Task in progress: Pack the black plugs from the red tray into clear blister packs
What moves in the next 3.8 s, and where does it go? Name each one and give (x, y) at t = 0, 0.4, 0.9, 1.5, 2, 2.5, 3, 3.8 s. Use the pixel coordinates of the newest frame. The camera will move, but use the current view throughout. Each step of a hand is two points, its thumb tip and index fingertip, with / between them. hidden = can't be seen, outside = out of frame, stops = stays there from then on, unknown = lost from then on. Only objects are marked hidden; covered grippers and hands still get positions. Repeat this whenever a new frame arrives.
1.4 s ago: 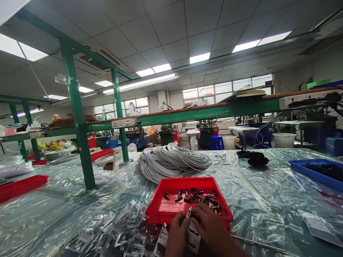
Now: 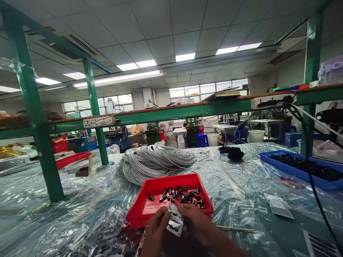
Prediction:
clear blister pack with white card: (175, 221) (174, 223) (176, 236) (175, 235) (170, 223) (170, 211) (173, 225) (174, 203)
left hand: (171, 213)/(171, 220) (172, 214)/(169, 222) (176, 217)/(174, 228) (177, 222)/(174, 217) (175, 214)/(173, 225) (176, 212)/(174, 225) (173, 212)/(172, 224) (168, 208)/(171, 217)
right hand: (176, 205)/(175, 213) (174, 217)/(176, 209) (178, 223)/(178, 225) (176, 218)/(176, 223) (180, 217)/(176, 215) (179, 218)/(175, 219) (180, 216)/(179, 220) (175, 204)/(179, 214)

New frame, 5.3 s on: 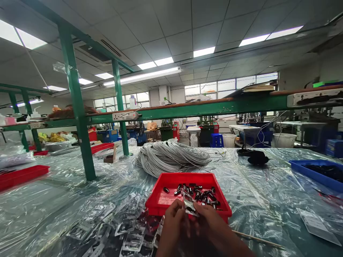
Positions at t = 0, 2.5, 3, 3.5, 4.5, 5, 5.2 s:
clear blister pack with white card: (189, 204) (142, 214) stops
thin wooden stick: (260, 241) (260, 241) (260, 241) (238, 233) (207, 241) (201, 249) (203, 246)
left hand: (186, 205)/(185, 211) (168, 199)/(170, 202) (180, 216)/(180, 221) outside outside outside outside

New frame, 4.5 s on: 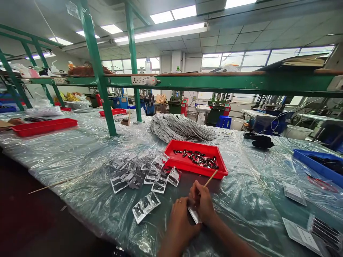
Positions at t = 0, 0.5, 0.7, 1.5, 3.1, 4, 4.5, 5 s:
clear blister pack with white card: (195, 213) (195, 215) (195, 215) (199, 215) (198, 187) (187, 165) (192, 170) (186, 170)
thin wooden stick: (208, 181) (203, 185) (204, 183) (209, 179) hidden (216, 191) stops
left hand: (197, 225)/(194, 206) (196, 221)/(193, 211) (199, 222)/(195, 212) (202, 218)/(198, 210) (201, 197)/(193, 181) (190, 158)/(185, 157) (194, 161)/(193, 163) (185, 160)/(185, 165)
right hand: (196, 181)/(197, 197) (191, 187)/(193, 208) unknown

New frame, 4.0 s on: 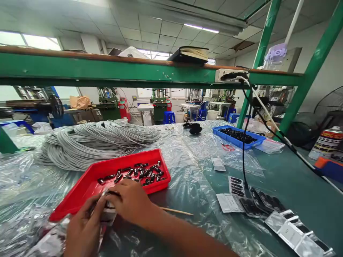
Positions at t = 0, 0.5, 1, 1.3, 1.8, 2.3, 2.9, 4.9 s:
clear blister pack with white card: (108, 208) (123, 210) (117, 213) (116, 200) (120, 197) (119, 208) (113, 190) (52, 231)
left hand: (110, 196)/(108, 194) (116, 198)/(119, 199) (106, 201)/(108, 208) (101, 200)/(108, 196) (102, 200)/(112, 198) (108, 201)/(112, 207) (97, 197)/(102, 201) (69, 204)/(86, 201)
right hand: (106, 197)/(107, 193) (122, 194)/(121, 195) (114, 198)/(111, 199) (131, 173)/(136, 163) (112, 190)/(114, 197) (107, 208)/(119, 202) (121, 185)/(125, 185) unknown

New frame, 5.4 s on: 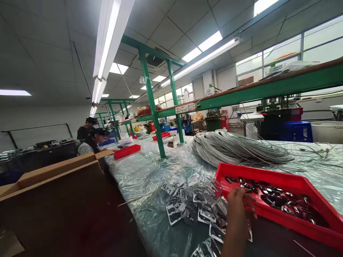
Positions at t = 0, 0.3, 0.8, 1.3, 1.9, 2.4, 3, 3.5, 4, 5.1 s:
thin wooden stick: (305, 249) (305, 249) (305, 249) (305, 249) outside outside outside outside outside outside
left hand: (247, 187)/(248, 191) (255, 189)/(253, 193) (339, 249)/(333, 241) outside outside outside outside outside outside outside

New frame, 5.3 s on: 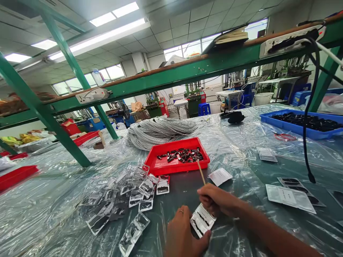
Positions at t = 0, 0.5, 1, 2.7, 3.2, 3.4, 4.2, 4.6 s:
clear blister pack with white card: (203, 220) (193, 194) (180, 164) (176, 165) (174, 165) (173, 166) (175, 174) (173, 169)
thin wooden stick: (202, 175) (179, 186) stops
left hand: (202, 232)/(193, 221) (191, 204)/(183, 191) (176, 159)/(178, 159) (169, 161)/(172, 166) (167, 163)/(168, 169) (166, 163)/(168, 168) (172, 164)/(174, 171) (169, 162)/(170, 170)
right hand: (198, 192)/(208, 198) (195, 184)/(194, 191) (179, 156)/(177, 156) unknown

